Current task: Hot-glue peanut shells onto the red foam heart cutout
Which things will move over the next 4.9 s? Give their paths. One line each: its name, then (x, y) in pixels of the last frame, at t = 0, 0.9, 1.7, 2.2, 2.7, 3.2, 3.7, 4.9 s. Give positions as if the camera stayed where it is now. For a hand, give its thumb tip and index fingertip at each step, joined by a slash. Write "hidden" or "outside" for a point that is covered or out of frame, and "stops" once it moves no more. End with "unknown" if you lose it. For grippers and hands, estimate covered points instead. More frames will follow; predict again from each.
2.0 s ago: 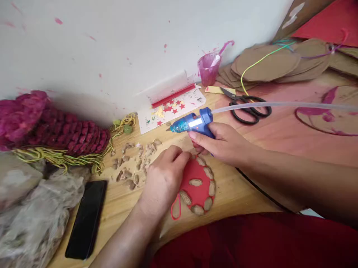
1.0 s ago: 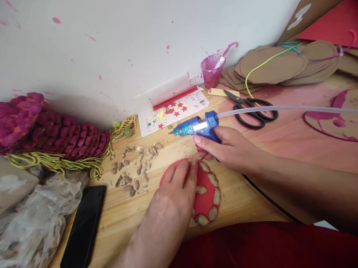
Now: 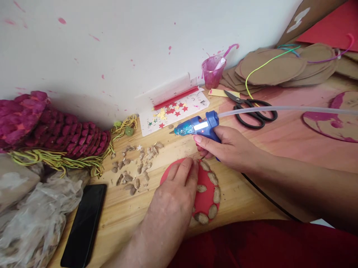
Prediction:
left hand: (182, 188)/(200, 165) (187, 183)/(199, 166) (193, 184)/(195, 177) (194, 183)/(195, 177) (194, 183)/(195, 178) (194, 183)/(195, 176) (194, 182)/(195, 178) (123, 163)/(125, 172)

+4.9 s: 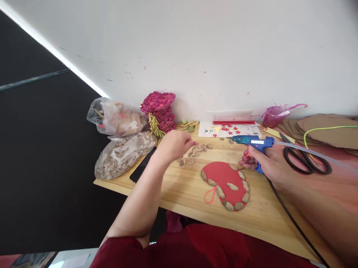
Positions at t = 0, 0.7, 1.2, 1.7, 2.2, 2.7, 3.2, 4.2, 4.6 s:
blue hot glue gun: (255, 142) (254, 142) (255, 142) (253, 142) (254, 142) (254, 143) (255, 142) (268, 140) (257, 149)
left hand: (196, 142)/(191, 148) (181, 144)/(184, 145) (185, 138)/(184, 138) (183, 141)/(185, 142) (188, 136)/(192, 133) (206, 144)/(209, 145) (207, 144)/(209, 147) (217, 146)/(212, 148) (214, 146)/(211, 149)
right hand: (244, 147)/(246, 153) (244, 147)/(245, 155) (245, 147)/(245, 154) (244, 147)/(245, 155) (244, 146)/(245, 155) (245, 146)/(244, 155) (245, 146)/(245, 153) (258, 147)/(251, 155) (246, 159)/(247, 168)

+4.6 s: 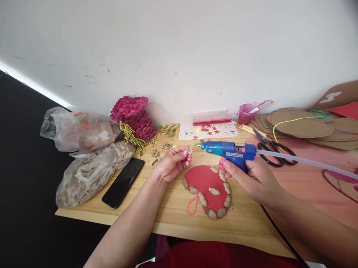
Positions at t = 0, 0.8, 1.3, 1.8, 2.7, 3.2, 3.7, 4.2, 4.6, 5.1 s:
blue hot glue gun: (230, 151) (229, 154) (229, 155) (229, 154) (229, 153) (229, 153) (228, 154) (227, 157) stops
right hand: (221, 163)/(223, 172) (220, 165)/(226, 175) (220, 165)/(228, 178) (221, 165)/(228, 177) (221, 165)/(230, 179) (221, 164)/(229, 178) (221, 165)/(230, 179) (220, 168)/(226, 180) stops

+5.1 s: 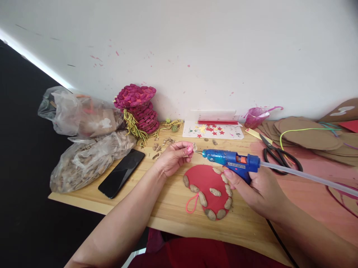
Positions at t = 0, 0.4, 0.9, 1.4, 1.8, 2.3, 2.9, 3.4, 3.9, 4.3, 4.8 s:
blue hot glue gun: (235, 160) (235, 160) (236, 159) (233, 157) (234, 146) stops
peanut shell: (195, 147) (194, 147) (194, 147) (193, 147) (207, 165) hidden hidden hidden (208, 166) (209, 166) hidden
left hand: (194, 149)/(192, 148) (193, 149)/(191, 148) (193, 149)/(192, 147) (194, 148)/(192, 148) (208, 166)/(208, 165) (206, 165)/(208, 168) (205, 165)/(207, 168) (205, 166)/(206, 168) (199, 168)/(204, 164) (205, 165)/(209, 165) (205, 166)/(208, 168)
right hand: (226, 170)/(233, 181) (226, 170)/(232, 179) (227, 170)/(237, 184) (226, 166)/(235, 180) (228, 153)/(228, 162) stops

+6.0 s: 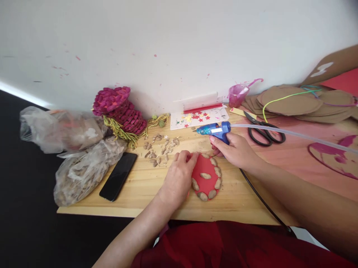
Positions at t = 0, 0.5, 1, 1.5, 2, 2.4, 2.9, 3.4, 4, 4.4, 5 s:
peanut shell: hidden hidden hidden hidden hidden hidden hidden (155, 162) (163, 174) stops
left hand: (188, 166)/(200, 153) (195, 167)/(198, 157) (194, 166)/(198, 157) (194, 166)/(199, 156) (141, 160)/(147, 155) (149, 162)/(153, 160) (145, 160)/(150, 160) (154, 161)/(154, 162) (159, 173)/(162, 173) (156, 174)/(160, 174) (161, 174)/(163, 175)

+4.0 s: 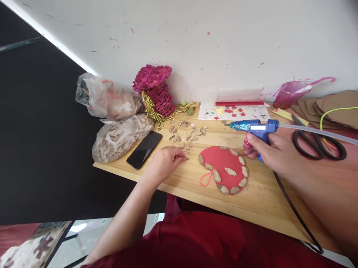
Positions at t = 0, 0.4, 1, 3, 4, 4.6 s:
blue hot glue gun: (256, 128) (257, 128) (260, 128) (247, 151) stops
peanut shell: (185, 159) (185, 158) (186, 158) (202, 146) stops
left hand: (181, 157)/(184, 157) (180, 156)/(183, 157) (183, 158)/(185, 159) (201, 147)/(198, 150) stops
right hand: (245, 135)/(246, 143) (245, 134)/(246, 143) (248, 134)/(246, 144) (239, 164)/(237, 166) (238, 163)/(233, 162) (239, 162)/(241, 167)

